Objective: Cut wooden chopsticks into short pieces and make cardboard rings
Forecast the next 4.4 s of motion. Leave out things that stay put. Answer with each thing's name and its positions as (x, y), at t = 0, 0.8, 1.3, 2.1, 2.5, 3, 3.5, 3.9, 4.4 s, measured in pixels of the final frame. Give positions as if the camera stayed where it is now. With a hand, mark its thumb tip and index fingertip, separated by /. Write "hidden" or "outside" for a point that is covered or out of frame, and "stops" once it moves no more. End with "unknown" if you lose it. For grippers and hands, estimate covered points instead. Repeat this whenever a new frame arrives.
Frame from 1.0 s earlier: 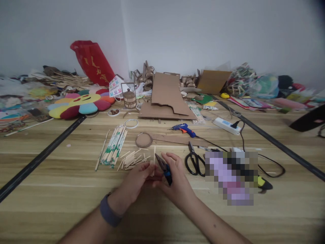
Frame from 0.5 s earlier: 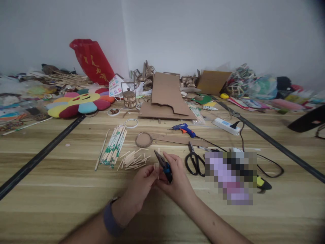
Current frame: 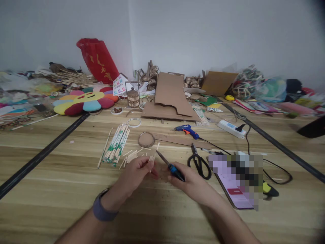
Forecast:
blue-handled pliers: (172, 168) (171, 176) (171, 176) (169, 176) (170, 176) (168, 176) (171, 171) (172, 166) (169, 167)
partly cut wooden chopstick: (155, 155) (166, 163) (166, 166) (166, 165) (166, 165) (165, 166) (157, 153) (163, 169) (161, 171)
left hand: (158, 161)/(156, 169) (165, 172)/(164, 180) (164, 174)/(164, 184) (164, 172)/(161, 182) (165, 169)/(163, 180) (164, 169)/(163, 180) (155, 158)/(156, 169) (159, 172)/(159, 179) (156, 175)/(159, 177)
right hand: (168, 176)/(169, 176) (175, 187)/(172, 187) (175, 188)/(171, 188) (173, 186)/(166, 185) (173, 192)/(168, 187) (171, 189)/(168, 187) (167, 178)/(166, 177) (170, 169)/(167, 165) (167, 171)/(168, 172)

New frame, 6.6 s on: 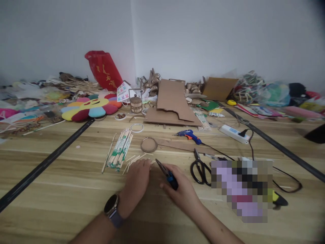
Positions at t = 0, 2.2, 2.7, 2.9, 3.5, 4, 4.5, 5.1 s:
blue-handled pliers: (169, 176) hidden (167, 178) (169, 175) (179, 165) (178, 166) (182, 164) (191, 165)
small cardboard ring: (100, 118) (121, 113) (148, 130) stops
green-printed chopstick wrapper: hidden hidden hidden hidden hidden hidden (122, 131) (178, 175)
wooden chopstick: hidden hidden hidden hidden hidden hidden (122, 132) (178, 176)
wooden chopstick: hidden hidden hidden hidden hidden hidden (124, 132) (177, 177)
left hand: (146, 167)/(150, 167) (117, 101)/(120, 107) unknown

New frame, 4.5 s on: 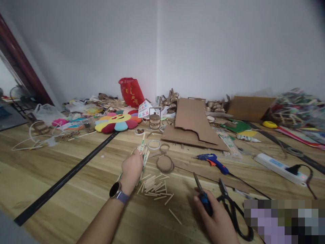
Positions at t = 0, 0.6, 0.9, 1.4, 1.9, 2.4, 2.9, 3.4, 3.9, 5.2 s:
blue-handled pliers: (203, 197) (216, 201) (236, 200) (207, 207) (203, 217) (219, 210) (304, 211) (205, 195) (199, 202) (185, 214)
green-printed chopstick wrapper: (142, 147) (195, 210) (209, 210) (192, 216) outside (212, 242) (253, 217) (285, 198) stops
wooden chopstick: (141, 148) (199, 211) (210, 213) (204, 188) (196, 217) (143, 146) (173, 165) (180, 175) (177, 187) (165, 173)
wooden chopstick: (143, 148) (205, 211) (217, 212) (210, 189) (201, 218) (144, 147) (176, 167) (183, 180) (212, 185) (180, 185)
left hand: (140, 153)/(138, 156) (190, 220)/(187, 235) (202, 230)/outside (195, 218)/(188, 243) (175, 198)/(176, 200) (139, 156)/(141, 163) (164, 173)/(162, 185) (165, 182)/(164, 186) (189, 209)/(188, 226) (178, 191)/(188, 198)
right hand: (194, 198)/(193, 191) (208, 188)/(205, 196) (227, 183)/(225, 193) (196, 199)/(193, 210) (198, 225)/(190, 234) (207, 208)/(207, 213) (283, 184)/(296, 192) (192, 188)/(193, 183) (187, 198)/(189, 206) (177, 211)/(174, 212)

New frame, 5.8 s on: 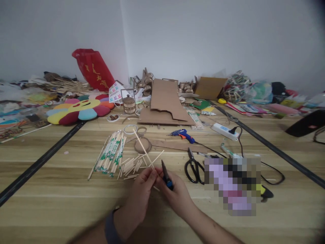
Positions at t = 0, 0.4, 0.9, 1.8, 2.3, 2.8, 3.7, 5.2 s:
blue-handled pliers: (167, 178) (170, 176) (167, 188) (172, 174) (168, 178) (167, 180) (167, 182) (165, 180)
wooden chopstick: (145, 150) (146, 156) (154, 153) (148, 146) (161, 155) (165, 157) stops
left hand: (160, 169)/(162, 171) (160, 168)/(161, 172) (161, 173)/(163, 179) (155, 163)/(153, 170) (160, 175)/(157, 183) (163, 180)/(162, 190) (163, 181)/(163, 192) (161, 177)/(158, 187)
right hand: (156, 177)/(155, 181) (155, 180)/(156, 174) (157, 191)/(159, 189) (174, 187)/(169, 183) (176, 197)/(166, 191) (175, 199)/(162, 191) (176, 199)/(165, 194) (173, 195)/(166, 192)

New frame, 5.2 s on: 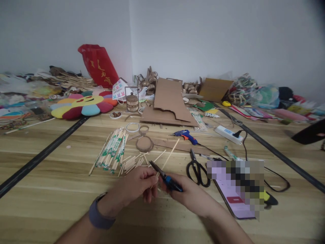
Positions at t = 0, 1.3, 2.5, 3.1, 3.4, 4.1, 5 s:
blue-handled pliers: (167, 180) (167, 171) (167, 182) (177, 175) (164, 178) (173, 171) (172, 181)
wooden chopstick: (168, 158) (181, 167) (174, 172) (163, 160) (159, 158) (154, 150) (170, 163)
left hand: (164, 177)/(160, 187) (153, 177)/(157, 178) (164, 181)/(161, 183) (165, 174)/(162, 182) (164, 177)/(163, 177) (159, 163)/(157, 170) (169, 179)/(165, 187)
right hand: (174, 195)/(167, 192) (169, 176)/(167, 173) (168, 190)/(159, 162) (166, 178)/(165, 158) (159, 185)/(160, 160) (164, 180)/(166, 173) (169, 192)/(167, 194)

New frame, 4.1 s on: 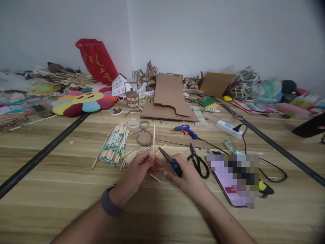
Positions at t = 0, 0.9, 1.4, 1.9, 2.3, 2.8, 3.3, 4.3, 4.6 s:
blue-handled pliers: (173, 163) (172, 173) (171, 174) (171, 175) (170, 173) (171, 172) (170, 173) (171, 163) (169, 163)
wooden chopstick: (154, 144) (170, 156) (171, 157) (172, 158) (172, 156) (171, 156) (171, 157) (165, 166) (163, 167)
left hand: (159, 155)/(158, 162) (169, 170)/(165, 178) (170, 172)/(166, 181) (170, 173)/(165, 183) (167, 171)/(164, 177) (168, 167)/(164, 178) (168, 168)/(164, 178) (157, 167)/(157, 169) (157, 168)/(155, 172)
right hand: (164, 172)/(166, 165) (169, 183)/(167, 185) (169, 183)/(166, 187) (170, 181)/(167, 185) (170, 179)/(165, 181) (171, 185)/(164, 183) (168, 181)/(166, 184) (168, 165)/(169, 166) (168, 167)/(169, 167)

